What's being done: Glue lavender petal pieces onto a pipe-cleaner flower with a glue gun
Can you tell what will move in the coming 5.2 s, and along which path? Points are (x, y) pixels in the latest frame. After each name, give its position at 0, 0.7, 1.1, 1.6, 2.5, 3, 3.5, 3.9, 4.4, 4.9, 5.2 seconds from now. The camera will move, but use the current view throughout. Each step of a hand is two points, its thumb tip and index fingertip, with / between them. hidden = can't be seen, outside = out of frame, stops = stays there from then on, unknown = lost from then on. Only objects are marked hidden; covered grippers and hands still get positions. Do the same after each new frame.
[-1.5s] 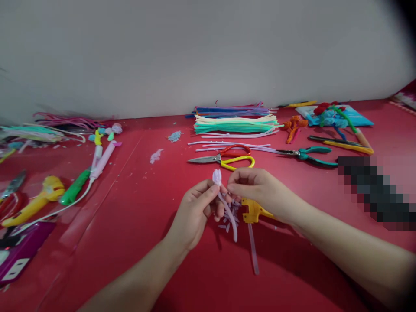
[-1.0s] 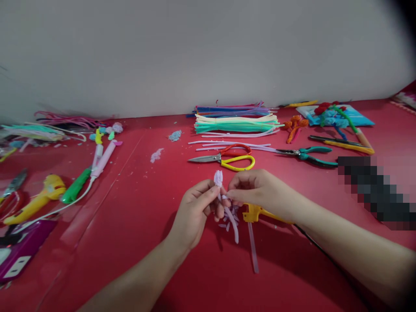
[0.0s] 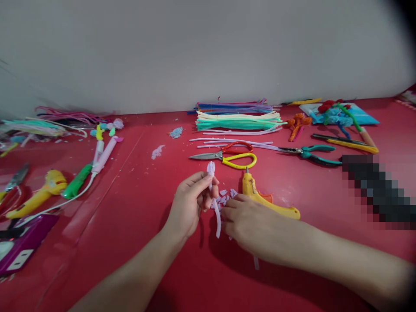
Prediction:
lavender pipe-cleaner flower with stem: (211, 176) (230, 191) (231, 192) (229, 189) (229, 187) (230, 198) (232, 199) (232, 199) (232, 207) (235, 215) (234, 215)
left hand: (191, 177)/(194, 183) (209, 191)/(208, 203) (210, 193)/(210, 204) (208, 190)/(209, 204) (206, 191)/(209, 200) (200, 199)/(214, 189) (202, 201)/(216, 191) (204, 201)/(218, 194) (199, 204)/(213, 198) (212, 224)/(220, 199) (211, 215)/(223, 203)
right hand: (211, 227)/(211, 232) (226, 187)/(215, 178) (225, 186)/(212, 179) (219, 185)/(214, 180) (217, 190)/(214, 183) (219, 203)/(216, 202) (221, 207)/(216, 208) (221, 207)/(216, 209) (208, 198)/(202, 199) (209, 203)/(205, 208) (212, 203)/(206, 210)

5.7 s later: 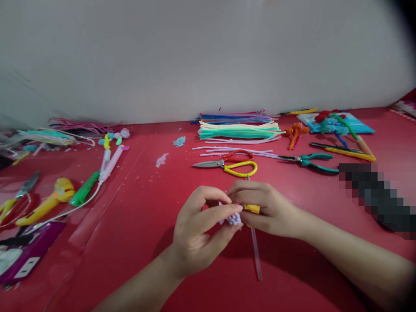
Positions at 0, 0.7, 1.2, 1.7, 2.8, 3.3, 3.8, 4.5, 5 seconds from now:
lavender pipe-cleaner flower with stem: (234, 218) (233, 208) (233, 189) (227, 194) (221, 190) (227, 193) stops
yellow glue gun with orange trigger: (254, 209) (254, 209) (254, 209) (254, 209) (305, 207) (295, 224) stops
left hand: (210, 220)/(222, 209) (204, 212)/(209, 194) (200, 191)/(199, 195) (208, 199)/(207, 194) (201, 193)/(197, 200) (208, 198)/(202, 202) stops
right hand: (214, 211)/(210, 217) (216, 207)/(210, 211) (216, 200)/(221, 208) (211, 201)/(214, 209) (256, 216)/(262, 212) (254, 237)/(250, 238) (254, 232)/(266, 247) (249, 235)/(253, 238) (250, 237)/(249, 234)

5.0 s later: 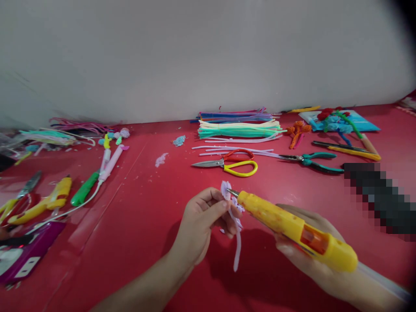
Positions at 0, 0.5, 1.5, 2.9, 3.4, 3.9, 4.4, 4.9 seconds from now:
lavender pipe-cleaner flower with stem: (227, 194) (226, 193) (214, 184) (231, 196) (228, 196) (227, 196) (232, 200) (234, 202)
yellow glue gun with orange trigger: (296, 229) (294, 229) (262, 220) stops
left hand: (207, 200)/(202, 204) (207, 200)/(201, 204) (192, 186)/(190, 192) (211, 201)/(210, 198) (208, 200)/(207, 200) (209, 199)/(209, 200) (210, 204)/(209, 207) (213, 208)/(210, 210)
right hand: (249, 239)/(249, 236) (251, 237)/(258, 244) (227, 207)/(226, 210) (217, 201)/(213, 192) (214, 184)/(219, 192) (209, 193)/(211, 199) (222, 189)/(223, 195) (222, 194)/(222, 198)

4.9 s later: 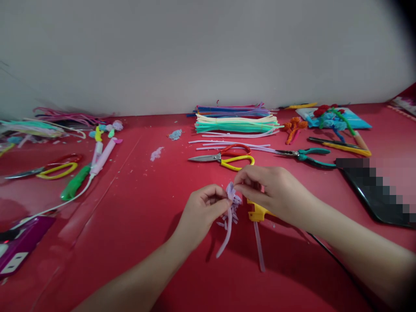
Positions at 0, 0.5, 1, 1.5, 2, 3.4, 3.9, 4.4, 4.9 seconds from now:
lavender pipe-cleaner flower with stem: (230, 195) (229, 193) (227, 192) (227, 192) (224, 193) (226, 196) (249, 212) (253, 224) (247, 226)
left hand: (209, 201)/(206, 203) (210, 199)/(204, 202) (208, 199)/(203, 202) (207, 199)/(205, 203) (196, 195)/(203, 195) (195, 195)/(198, 197) (213, 212)/(213, 216) (210, 217)/(214, 223) (208, 219)/(215, 219)
right hand: (219, 187)/(219, 191) (221, 186)/(218, 184) (214, 195)/(211, 188) (214, 195)/(211, 190) (222, 190)/(219, 184) (253, 156)/(259, 169) (217, 219)/(209, 202) (214, 234)/(212, 215) (221, 238)/(213, 216)

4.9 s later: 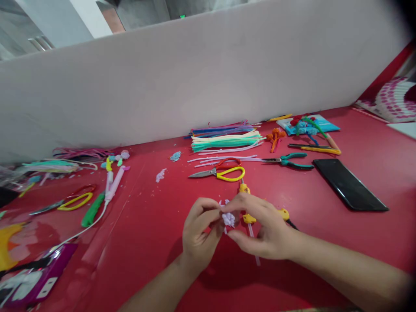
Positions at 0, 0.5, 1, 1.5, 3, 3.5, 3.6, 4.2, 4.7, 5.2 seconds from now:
lavender pipe-cleaner flower with stem: (228, 219) (227, 220) (227, 221) (222, 218) (205, 191) stops
left hand: (201, 219)/(206, 218) (200, 219)/(205, 219) (202, 220)/(207, 217) (197, 218)/(202, 212) (189, 197)/(186, 201) stops
right hand: (210, 231)/(202, 214) (211, 223)/(203, 215) (213, 223)/(202, 215) (220, 215)/(215, 209) (220, 226)/(229, 224) (220, 227)/(230, 226) stops

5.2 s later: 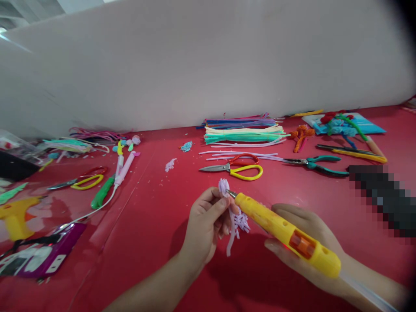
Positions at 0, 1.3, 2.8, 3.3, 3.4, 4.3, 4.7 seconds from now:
lavender pipe-cleaner flower with stem: (224, 191) (216, 183) (240, 202) (237, 200) stops
yellow glue gun with orange trigger: (285, 231) (272, 217) stops
left hand: (206, 197)/(202, 201) (195, 185)/(195, 192) (220, 207)/(221, 205) (219, 204)/(219, 206) stops
right hand: (240, 238)/(254, 240) (205, 215)/(199, 216) (227, 193)/(227, 197) (224, 195)/(221, 194) (223, 199)/(218, 196) (222, 200)/(215, 194) (223, 200)/(216, 193)

